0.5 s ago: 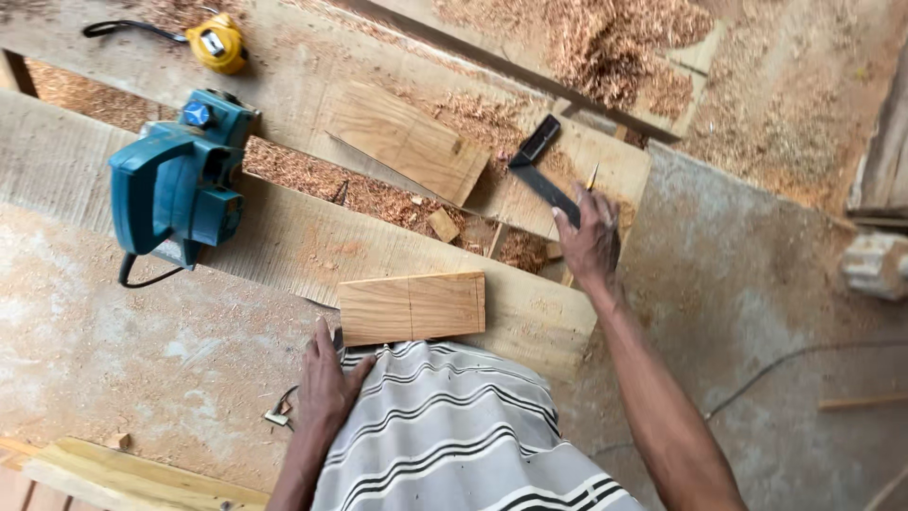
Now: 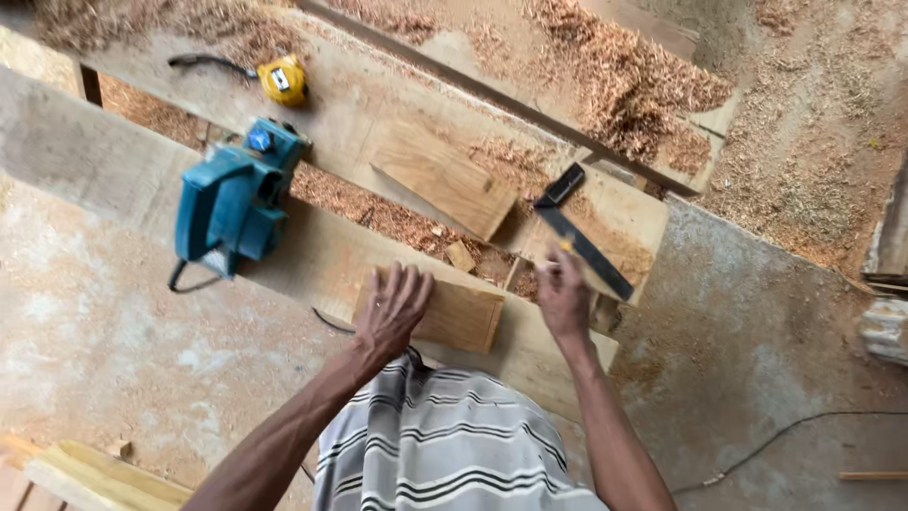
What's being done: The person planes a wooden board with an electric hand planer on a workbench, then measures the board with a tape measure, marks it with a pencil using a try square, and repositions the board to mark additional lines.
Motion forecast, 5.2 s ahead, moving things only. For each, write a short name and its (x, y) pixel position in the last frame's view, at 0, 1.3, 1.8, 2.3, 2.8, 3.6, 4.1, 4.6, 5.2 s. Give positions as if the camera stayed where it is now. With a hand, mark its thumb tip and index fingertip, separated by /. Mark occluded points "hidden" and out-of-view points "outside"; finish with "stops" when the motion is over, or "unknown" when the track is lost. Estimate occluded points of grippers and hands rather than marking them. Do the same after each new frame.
wooden block with pencil lines: (433, 311) (422, 295) (427, 300) stops
yellow tape measure: (284, 81) (349, 214) (443, 376) (377, 323) (387, 320) (388, 321) (389, 322) (384, 317) (429, 131)
yellow pencil: (566, 248) (475, 294) (451, 344) (460, 264) (467, 269) (447, 313) (446, 313) (471, 305) (539, 332)
left hand: (401, 313)/(424, 265) (335, 198)/(366, 192) (461, 377)/(438, 354) (385, 316)/(386, 316) (400, 315)/(400, 308) (404, 316)/(401, 308) (405, 315)/(401, 309) (398, 307)/(388, 298) (422, 160)/(438, 120)
right hand: (544, 271)/(550, 251) (427, 343)/(472, 297) (460, 365)/(455, 361) (448, 279)/(453, 280) (473, 276)/(470, 250) (439, 310)/(445, 309) (438, 309)/(446, 310) (462, 303)/(466, 303) (536, 331)/(530, 321)

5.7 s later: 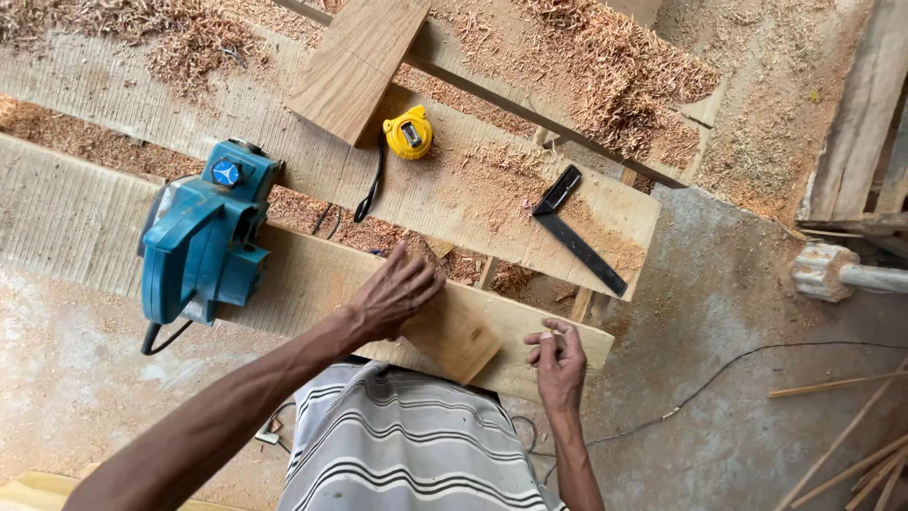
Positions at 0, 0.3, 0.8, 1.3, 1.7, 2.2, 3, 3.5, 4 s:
wooden block with pencil lines: (441, 321) (452, 249) (439, 270) (432, 268) stops
yellow pencil: (553, 334) (567, 315) (547, 343) (364, 455) hidden hidden hidden hidden hidden
left hand: (392, 331)/(443, 273) (448, 300)/(398, 233) (428, 335)/(358, 285) outside outside outside outside outside outside
right hand: (546, 337)/(544, 324) (563, 315)/(561, 304) (532, 336)/(527, 324) (362, 450)/(361, 443) outside outside outside outside (422, 500)/(426, 484)

